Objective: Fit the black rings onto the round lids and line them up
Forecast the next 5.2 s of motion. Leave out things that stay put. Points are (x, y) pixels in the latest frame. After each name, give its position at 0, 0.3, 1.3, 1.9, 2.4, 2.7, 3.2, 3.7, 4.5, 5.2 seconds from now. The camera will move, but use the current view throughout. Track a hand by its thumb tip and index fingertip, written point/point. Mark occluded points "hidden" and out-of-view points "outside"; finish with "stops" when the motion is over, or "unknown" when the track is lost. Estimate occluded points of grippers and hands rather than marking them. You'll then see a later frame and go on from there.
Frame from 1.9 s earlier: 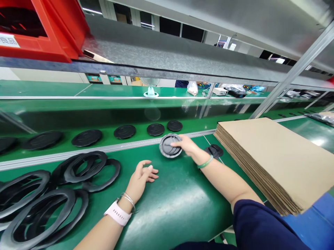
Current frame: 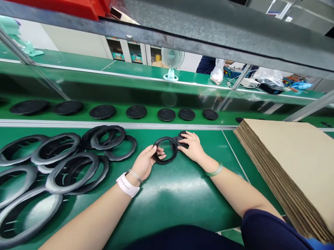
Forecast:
black plastic ring: (165, 150) (172, 153) (173, 155) (173, 153) (173, 153) (174, 153) (174, 153) (174, 154) stops
black ribbed disc: (180, 142) (182, 141) (179, 146) (171, 153) stops
left hand: (158, 146)/(160, 150) (161, 147)/(163, 150) (168, 167)/(167, 161) (170, 167)/(165, 153) (171, 167)/(166, 155) (171, 167)/(165, 155) (171, 168)/(165, 155) (172, 168)/(165, 155) (172, 169)/(166, 155) (172, 164)/(167, 152)
right hand: (179, 146)/(178, 142) (180, 143)/(181, 143) (179, 145)/(179, 146) (172, 155)/(171, 156) (173, 154)/(171, 154) (173, 156)/(171, 156) (172, 155)/(171, 155) (173, 155)/(168, 150) (173, 155)/(167, 149) (175, 148)/(177, 147)

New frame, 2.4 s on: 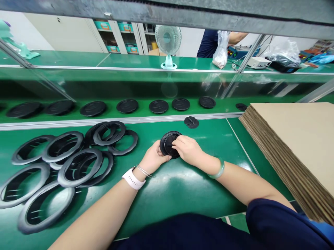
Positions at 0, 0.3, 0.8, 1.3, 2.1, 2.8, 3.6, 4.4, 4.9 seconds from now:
black plastic ring: (171, 144) (171, 145) (172, 145) (173, 146) (172, 146) (171, 147) (172, 148) (221, 96) (207, 102)
black ribbed disc: (172, 144) (172, 145) (172, 144) (173, 146) (172, 146) (171, 147) (172, 148) (221, 96) (207, 102)
black ribbed disc: (241, 106) (241, 106) (241, 106) (241, 106) (241, 106) (241, 106) (241, 106) (241, 106) (221, 105)
left hand: (173, 158)/(167, 146) (173, 158)/(166, 147) (173, 159)/(167, 147) (174, 159)/(167, 147) (174, 160)/(167, 147) (174, 155)/(168, 143) (170, 146)/(167, 144) (170, 144)/(169, 143) (150, 142)/(151, 134)
right hand: (174, 146)/(172, 145) (174, 148)/(172, 148) (173, 147)/(172, 147) (174, 147)/(169, 141) (174, 146)/(169, 141) (176, 139)/(178, 138) (172, 148)/(174, 139) (213, 105)/(213, 101) (228, 106)/(226, 108)

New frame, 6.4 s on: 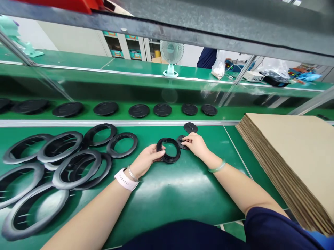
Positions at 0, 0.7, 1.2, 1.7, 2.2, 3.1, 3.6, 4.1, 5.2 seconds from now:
black plastic ring: (168, 150) (170, 150) (170, 150) (171, 150) (172, 150) (173, 152) (172, 152) (190, 131) (215, 113)
black ribbed disc: (183, 142) (173, 148) (173, 149) (173, 150) (173, 150) (174, 152) (173, 152) (190, 131) (215, 113)
black plastic ring: (122, 145) (122, 145) (122, 145) (122, 145) (122, 145) (122, 145) (122, 145) (122, 145) (169, 153)
left hand: (166, 151)/(165, 148) (173, 164)/(168, 147) (172, 163)/(167, 149) (171, 163)/(166, 151) (173, 164)/(167, 150) (171, 154)/(167, 149) (169, 153)/(166, 148) (153, 144)/(146, 136) (164, 145)/(165, 147)
right hand: (182, 143)/(181, 140) (174, 152)/(171, 150) (173, 153)/(170, 153) (173, 152)/(170, 153) (173, 152)/(168, 148) (174, 146)/(176, 144) (170, 153)/(173, 144) (191, 127)/(189, 125) (188, 126)/(186, 125)

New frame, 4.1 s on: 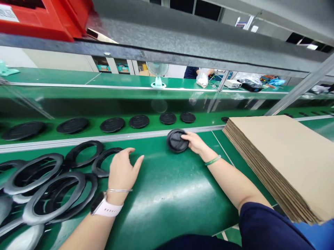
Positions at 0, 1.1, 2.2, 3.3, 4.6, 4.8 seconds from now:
black plastic ring: (178, 140) (192, 121) stops
black ribbed disc: (178, 140) (192, 121) stops
black plastic ring: (107, 162) (159, 165) (157, 159) (158, 159) stops
black ribbed disc: hidden (179, 135) (157, 158) (158, 159) stops
left hand: (143, 157)/(135, 150) (154, 157)/(156, 159) (160, 171)/(151, 158) (160, 172)/(153, 157) (161, 175)/(153, 155) (159, 164)/(154, 155)
right hand: (181, 136)/(179, 134) (178, 134)/(176, 133) (160, 160)/(157, 160) (160, 161)/(158, 161) (162, 152)/(163, 150) (161, 153)/(164, 151)

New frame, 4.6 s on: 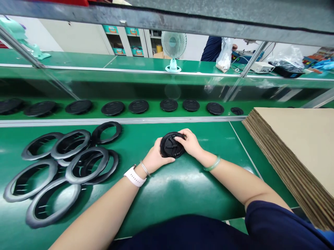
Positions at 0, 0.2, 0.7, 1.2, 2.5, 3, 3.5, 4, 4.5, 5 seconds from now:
black plastic ring: (173, 145) (174, 145) (173, 146) (167, 150) (160, 160) (162, 158) (170, 149) (169, 142) (159, 141) (176, 132)
black ribbed disc: (173, 145) (174, 145) (173, 146) (167, 150) (160, 160) (162, 158) (170, 149) (169, 142) (159, 141) (176, 132)
black ribbed disc: (237, 110) (237, 110) (237, 110) (237, 110) (237, 110) (237, 110) (229, 109) (224, 109) (184, 139) (178, 144)
left hand: (174, 159)/(167, 140) (172, 149)/(167, 140) (169, 145)/(165, 139) (171, 147)/(168, 142) (166, 145)/(166, 143) (167, 145)/(167, 143) (166, 143)/(168, 141) (164, 139)/(165, 140) (160, 139)/(161, 137) (136, 137)/(121, 128)
right hand: (175, 137)/(176, 136) (175, 139)/(177, 137) (169, 147)/(172, 136) (176, 141)/(171, 139) unknown

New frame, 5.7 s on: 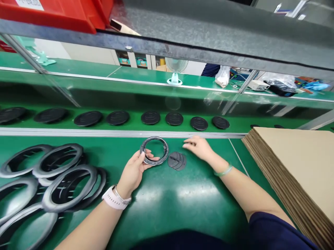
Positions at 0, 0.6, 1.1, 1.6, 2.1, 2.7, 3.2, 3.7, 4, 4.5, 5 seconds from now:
black plastic ring: (154, 151) (170, 164) (167, 163) (166, 163) (167, 163) (168, 164) (168, 163) (167, 164) (167, 165) (178, 149) (226, 121)
black ribbed disc: (177, 161) (183, 148) (178, 152) (165, 162) (166, 163) (167, 164) (168, 163) (166, 164) (167, 165) (179, 149) (226, 121)
left hand: (146, 151)/(150, 151) (161, 164)/(163, 163) (166, 175)/(165, 161) (167, 176)/(163, 160) (167, 177)/(163, 163) (167, 177)/(163, 164) (168, 177)/(164, 157) (165, 166)/(163, 160) (165, 166)/(163, 160) (164, 164)/(161, 155) (167, 165)/(165, 158)
right hand: (187, 144)/(186, 141) (182, 147)/(182, 148) (180, 149)/(179, 148) (170, 165)/(167, 164) (169, 166)/(168, 166) (169, 166)/(164, 162) (171, 155)/(172, 154) (168, 163)/(170, 154) (167, 167)/(170, 154) (179, 147)/(181, 139) (222, 129)/(224, 122)

